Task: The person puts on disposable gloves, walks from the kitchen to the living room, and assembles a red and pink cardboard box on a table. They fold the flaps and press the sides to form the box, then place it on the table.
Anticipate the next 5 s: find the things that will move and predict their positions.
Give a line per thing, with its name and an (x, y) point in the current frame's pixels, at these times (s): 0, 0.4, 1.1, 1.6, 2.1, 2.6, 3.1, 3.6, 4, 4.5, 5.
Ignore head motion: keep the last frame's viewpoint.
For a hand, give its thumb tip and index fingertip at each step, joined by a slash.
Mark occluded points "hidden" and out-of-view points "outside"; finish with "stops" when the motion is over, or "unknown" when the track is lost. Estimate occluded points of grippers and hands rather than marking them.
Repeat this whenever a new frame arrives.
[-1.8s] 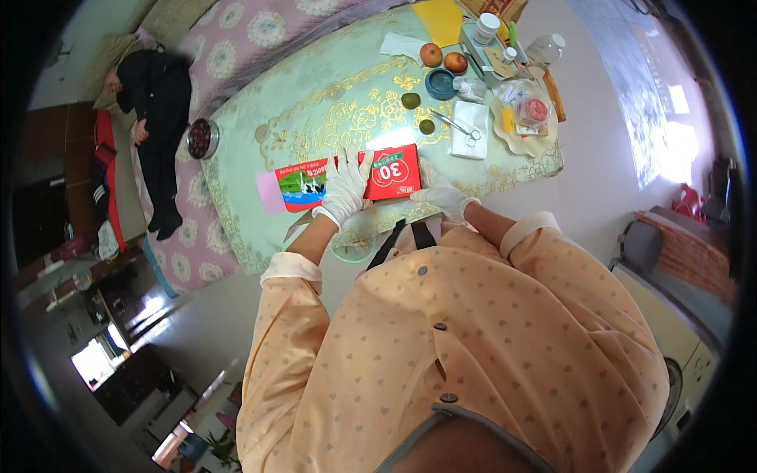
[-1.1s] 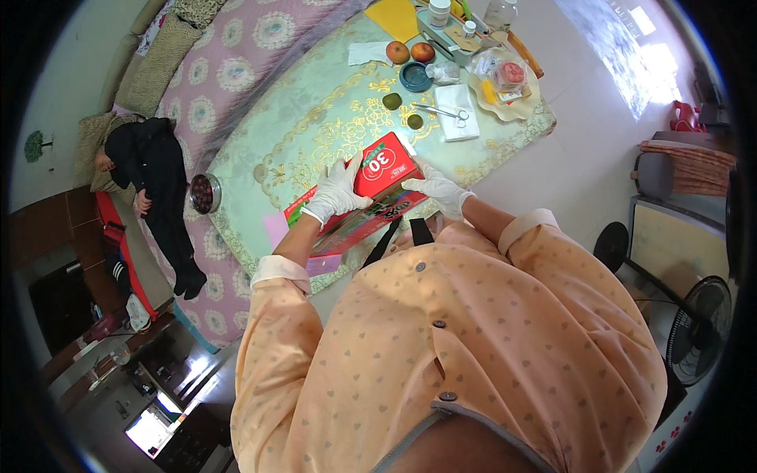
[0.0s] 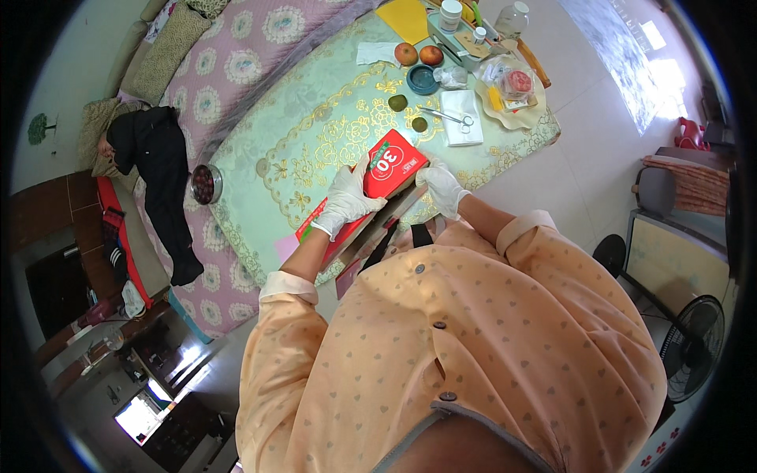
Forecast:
red and pink cardboard box: (368, 196) (367, 203) (370, 195) (367, 193) (351, 193) (333, 210) (325, 219) (330, 217) (333, 216) (334, 208) (297, 200)
left hand: (381, 205)/(362, 155) (364, 192)/(363, 161) (333, 160)/(337, 131) (361, 168)/(355, 138) (304, 176)/(304, 165) (318, 241)/(323, 213) (345, 252)/(343, 226) (285, 206)/(285, 182) (262, 189)/(247, 181) (307, 197)/(307, 209) (224, 222)/(227, 218)
right hand: (417, 176)/(413, 150) (427, 173)/(420, 151) (436, 185)/(425, 164) (429, 180)/(422, 161) (411, 188)/(407, 161) (399, 196)/(391, 162) (402, 194)/(393, 155) (364, 180)/(356, 150) (331, 132)/(352, 153) (281, 126)/(300, 135) (321, 121)/(315, 134)

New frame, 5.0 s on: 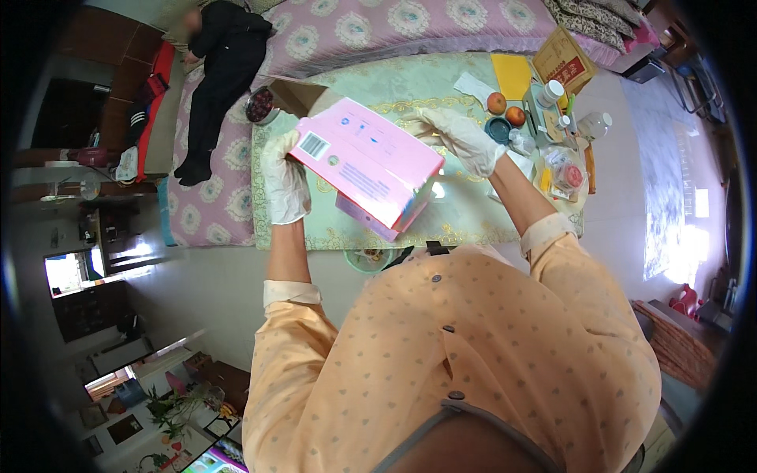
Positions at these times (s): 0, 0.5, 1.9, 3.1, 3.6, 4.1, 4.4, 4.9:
red and pink cardboard box: (364, 156) (398, 186) (406, 180) (409, 177) (392, 184) (407, 175) (407, 185) (403, 196)
left hand: (292, 134)/(295, 133) (360, 135)/(358, 140) (392, 117)/(395, 144) (393, 123)/(389, 151) (379, 117)/(376, 147) (409, 123)/(397, 144) (415, 133)/(394, 152) (408, 134)/(394, 164)
right hand: (423, 109)/(407, 117) (382, 144)/(362, 132) (407, 162)/(404, 140) (404, 150)/(400, 140) (402, 175)/(394, 163) (400, 140)/(398, 129) (403, 159)/(403, 151) (390, 152)/(390, 154)

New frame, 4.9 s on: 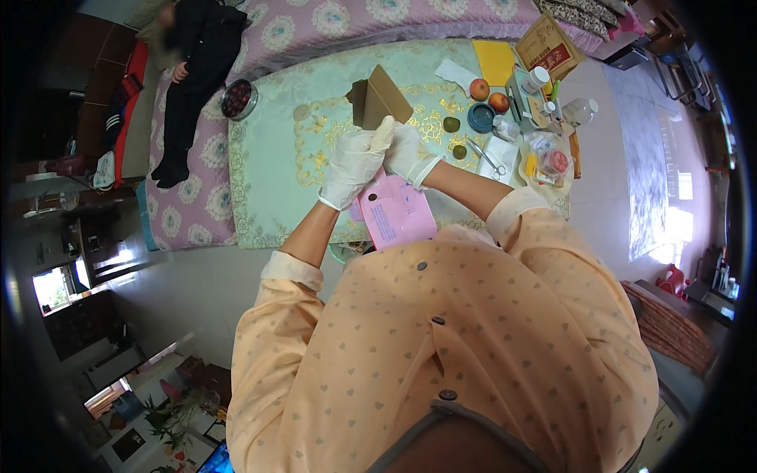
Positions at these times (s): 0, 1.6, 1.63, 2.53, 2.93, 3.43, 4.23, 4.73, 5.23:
red and pink cardboard box: (390, 187) (381, 163) (381, 165) (399, 163) (403, 162) (409, 120) (425, 121) (435, 129) (415, 125)
left hand: (395, 123)/(380, 155) (346, 185)/(334, 162) (349, 189)/(337, 165) (375, 195)/(367, 186) (385, 188)/(383, 182) (397, 191)/(399, 183) (393, 205)/(383, 193) (404, 211)/(392, 206) (401, 213)/(387, 219)
right hand: (374, 141)/(375, 144) (395, 137)/(378, 134) (396, 135)/(379, 132) (405, 120)/(381, 113) (410, 125)/(387, 116) (401, 173)/(383, 157) (412, 186)/(408, 172) (412, 189)/(421, 182) (399, 184)/(407, 177)

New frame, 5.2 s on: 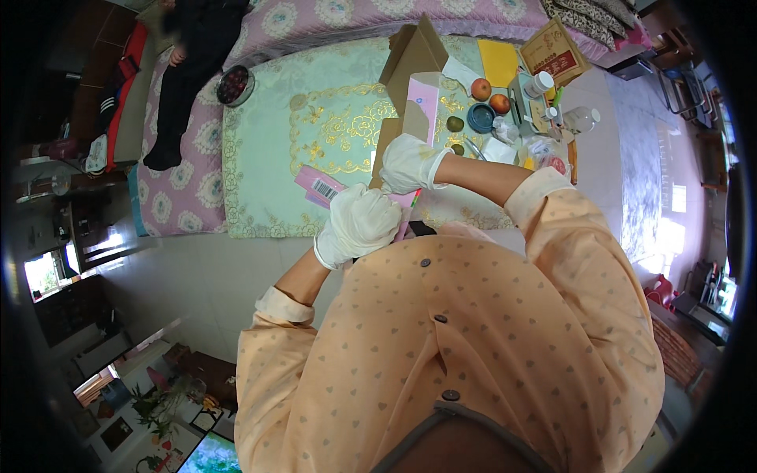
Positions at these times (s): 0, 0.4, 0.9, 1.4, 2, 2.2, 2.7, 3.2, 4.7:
red and pink cardboard box: (414, 124) (409, 111) (409, 114) (404, 112) (403, 119) (395, 121) (391, 117) (365, 154) (394, 132)
left hand: (395, 213)/(381, 219) (398, 205)/(379, 185) (377, 203)/(373, 191) (370, 195)/(366, 187) (361, 191)/(358, 180) (361, 186)/(358, 180) (363, 189)/(362, 183) (316, 150)/(290, 143) (305, 116)/(310, 136)
right hand: (394, 182)/(402, 176) (380, 166)/(389, 159) (374, 165)/(374, 156) (366, 156)/(368, 149) (357, 164)/(359, 157) (347, 163)/(349, 158) (345, 159)/(349, 153) (323, 125)/(325, 130) (330, 155)/(337, 153)

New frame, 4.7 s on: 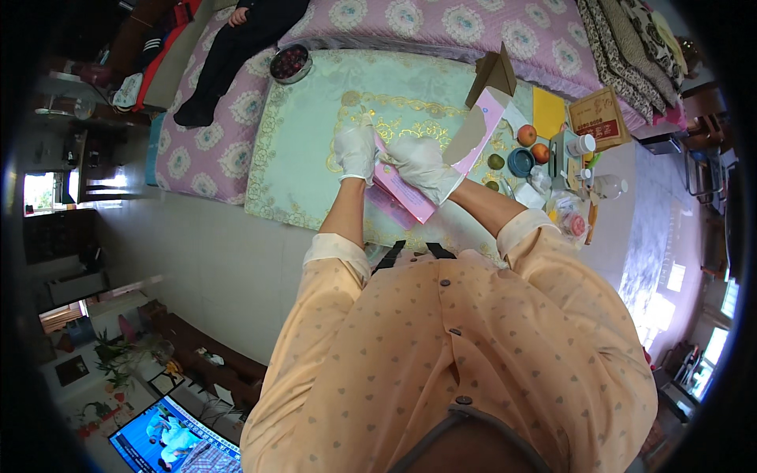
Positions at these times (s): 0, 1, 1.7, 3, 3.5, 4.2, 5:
red and pink cardboard box: (450, 156) (423, 163) (440, 173) (452, 140) (464, 146) (457, 146) (446, 147)
metal scissors: (513, 192) (513, 192) (513, 192) (513, 192) (513, 192) (508, 205) (503, 214)
left hand: (366, 115)/(364, 136) (357, 120)/(352, 127) (417, 179)/(425, 155) (422, 199)/(417, 194) (422, 195)/(420, 185) (408, 195)/(411, 179) (402, 178)/(402, 171)
right hand: (385, 160)/(392, 160) (414, 178)/(427, 165) (433, 148)/(431, 148) (403, 162)/(406, 157) (544, 204)/(544, 197) (509, 221)/(511, 218) (510, 230)/(505, 225)

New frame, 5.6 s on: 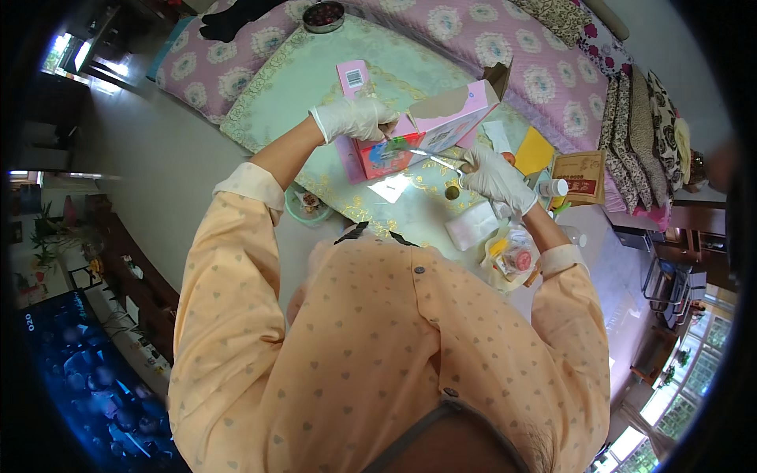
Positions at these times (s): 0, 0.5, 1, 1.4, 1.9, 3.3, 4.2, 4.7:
red and pink cardboard box: (416, 128) (419, 127) (419, 128) (418, 125) (417, 121) (430, 129) (388, 137) (371, 129)
metal scissors: (438, 158) (428, 151) (421, 148) (423, 146) (425, 145) (479, 227) (474, 197) (474, 197)
left hand: (380, 138)/(385, 131) (383, 138)/(387, 131) (386, 135)/(387, 131) (391, 128)/(392, 125) (392, 122)/(392, 121) (356, 134)/(372, 130) (333, 168)/(339, 154) (322, 87)/(323, 86)
right hand: (467, 183)/(478, 174) (458, 166)/(458, 154) (456, 163)/(457, 155) (449, 163)/(456, 153) (451, 164)/(455, 151) (466, 243)/(470, 242) (388, 156)/(397, 136) (394, 96)/(395, 78)

